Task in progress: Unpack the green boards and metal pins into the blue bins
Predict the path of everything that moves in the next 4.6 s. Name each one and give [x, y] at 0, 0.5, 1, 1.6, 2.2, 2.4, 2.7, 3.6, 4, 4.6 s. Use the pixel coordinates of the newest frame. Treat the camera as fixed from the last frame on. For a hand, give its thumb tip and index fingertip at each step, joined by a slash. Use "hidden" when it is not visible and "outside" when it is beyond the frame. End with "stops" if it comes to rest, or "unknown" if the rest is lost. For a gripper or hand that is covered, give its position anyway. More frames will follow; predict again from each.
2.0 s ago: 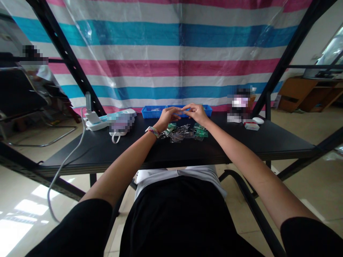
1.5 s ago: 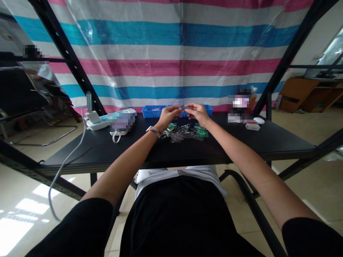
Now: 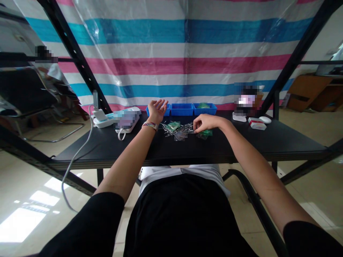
small clear plastic bag: [193, 130] [191, 116] [190, 109] [190, 113] [190, 111] [189, 108] [175, 105] hidden hidden hidden
small clear plastic bag: hidden hidden hidden hidden hidden hidden [185, 130] [185, 123] [191, 110] [188, 108]
left hand: [158, 96]/[160, 97] [169, 92]/[169, 96] [193, 111]/[188, 112] [191, 108]/[189, 116] [189, 113]/[190, 112] [187, 110]/[187, 109] [176, 106]/[173, 104] [171, 102]/[173, 103] [190, 112]/[188, 109] [189, 106]/[184, 115]
right hand: [195, 135]/[196, 132] [191, 114]/[196, 114] [189, 108]/[193, 108] [187, 112]/[190, 112] [191, 109]/[192, 108] [191, 108]/[191, 108] [182, 130]/[183, 128] [185, 122]/[184, 122] [191, 105]/[193, 107] [188, 109]/[190, 109]

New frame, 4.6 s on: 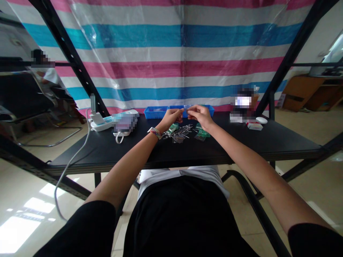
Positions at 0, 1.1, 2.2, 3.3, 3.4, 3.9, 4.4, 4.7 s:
small clear plastic bag: [186, 110] [186, 109] [162, 104] hidden hidden hidden hidden hidden
small clear plastic bag: hidden hidden [177, 137] [189, 112] [189, 112] [187, 109] [186, 114] [186, 113]
left hand: [186, 108]/[181, 117] [187, 111]/[181, 114] [164, 104]/[162, 105] [188, 113]/[186, 113] [187, 114]/[186, 113] [185, 105]/[179, 118] [184, 106]/[185, 114] [186, 112]/[184, 113]
right hand: [185, 111]/[188, 111] [184, 109]/[188, 114] [178, 143]/[176, 136] [188, 107]/[192, 110] [188, 107]/[192, 109] [184, 111]/[188, 111] [186, 114]/[186, 114] [188, 114]/[184, 114]

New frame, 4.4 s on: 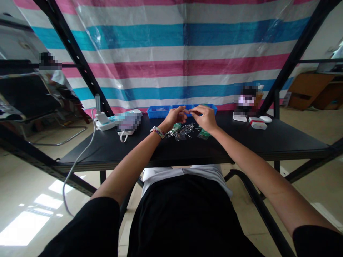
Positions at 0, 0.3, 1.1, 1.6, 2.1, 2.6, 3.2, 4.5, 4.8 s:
small clear plastic bag: [189, 113] [189, 112] [188, 110] [168, 103] [165, 108] hidden hidden hidden hidden
small clear plastic bag: hidden hidden hidden [179, 136] [179, 136] [179, 132] [191, 112] [191, 110] [190, 114]
left hand: [186, 105]/[187, 113] [188, 111]/[186, 113] [190, 109]/[185, 112] [169, 103]/[168, 105] [162, 103]/[163, 104] [164, 102]/[165, 105] [191, 110]/[187, 111] [190, 110]/[187, 115] [191, 111]/[187, 116]
right hand: [189, 113]/[189, 114] [190, 113]/[187, 113] [189, 110]/[190, 110] [187, 117]/[186, 116] [182, 137]/[180, 133] [181, 133]/[179, 134] [191, 106]/[194, 109] [192, 107]/[193, 106] [189, 109]/[192, 111]

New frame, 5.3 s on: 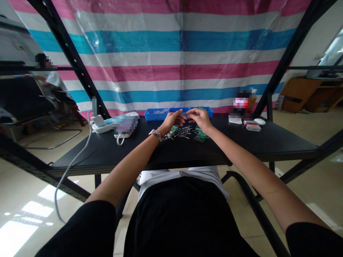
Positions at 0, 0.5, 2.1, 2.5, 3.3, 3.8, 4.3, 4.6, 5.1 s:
small clear plastic bag: [185, 116] [176, 109] hidden hidden hidden hidden hidden hidden hidden
small clear plastic bag: hidden [182, 132] [185, 118] [187, 113] stops
left hand: [184, 110]/[185, 119] [176, 111]/[175, 112] [162, 103]/[163, 104] [185, 110]/[183, 113] [188, 114]/[183, 116] [187, 114]/[183, 116] [185, 109]/[185, 119] [186, 114]/[184, 116] [187, 112]/[183, 117]
right hand: [186, 114]/[187, 114] [179, 131]/[180, 127] [185, 111]/[189, 115] [191, 107]/[194, 111] [186, 111]/[189, 111] [183, 113]/[188, 114] [184, 114]/[186, 115] [187, 114]/[185, 112] [184, 113]/[189, 114]

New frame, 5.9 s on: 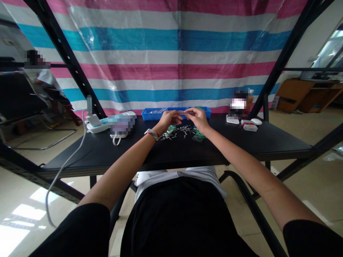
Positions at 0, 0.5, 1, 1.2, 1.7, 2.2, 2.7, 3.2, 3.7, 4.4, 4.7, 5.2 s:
small clear plastic bag: [182, 114] [162, 107] [161, 111] [160, 112] hidden hidden hidden hidden hidden hidden hidden hidden
metal pin: hidden hidden [188, 126] [189, 127] [187, 118] [184, 114] [183, 113] [183, 113] [182, 114] [187, 104] hidden hidden
left hand: [181, 110]/[180, 115] [166, 105]/[165, 107] unknown
right hand: [184, 114]/[185, 113] [189, 123]/[185, 123] [192, 127]/[188, 127] [192, 126]/[189, 127] [188, 119]/[187, 119] [184, 115]/[185, 115] [183, 113]/[185, 114] [183, 111]/[187, 115] [183, 113]/[186, 114] [189, 105]/[188, 106] [187, 109]/[185, 111] [186, 125]/[183, 126]

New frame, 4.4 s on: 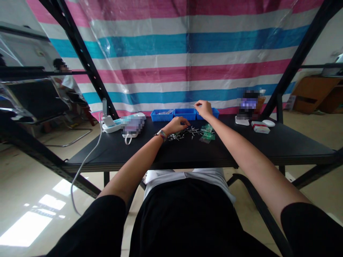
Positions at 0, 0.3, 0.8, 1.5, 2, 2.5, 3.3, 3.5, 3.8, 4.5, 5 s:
metal pin: hidden hidden [191, 125] [191, 125] [190, 121] [189, 115] [189, 113] [189, 113] [190, 114] [191, 102] hidden
left hand: [187, 127]/[190, 127] [188, 128]/[191, 129] [188, 128]/[191, 129] [187, 127]/[191, 127] [187, 124]/[189, 122] [188, 116]/[185, 119] [187, 111]/[184, 117] [188, 113]/[185, 117] [187, 114]/[185, 116] [175, 109]/[175, 110] [173, 108]/[173, 110]
right hand: [197, 106]/[195, 107] [194, 110]/[193, 112] [193, 126]/[190, 127] [193, 126]/[190, 127] [194, 124]/[191, 121] [189, 116]/[193, 115] [190, 111]/[194, 112] [190, 112]/[194, 112] [191, 112]/[195, 112] [193, 106]/[193, 106] [178, 132]/[176, 128]

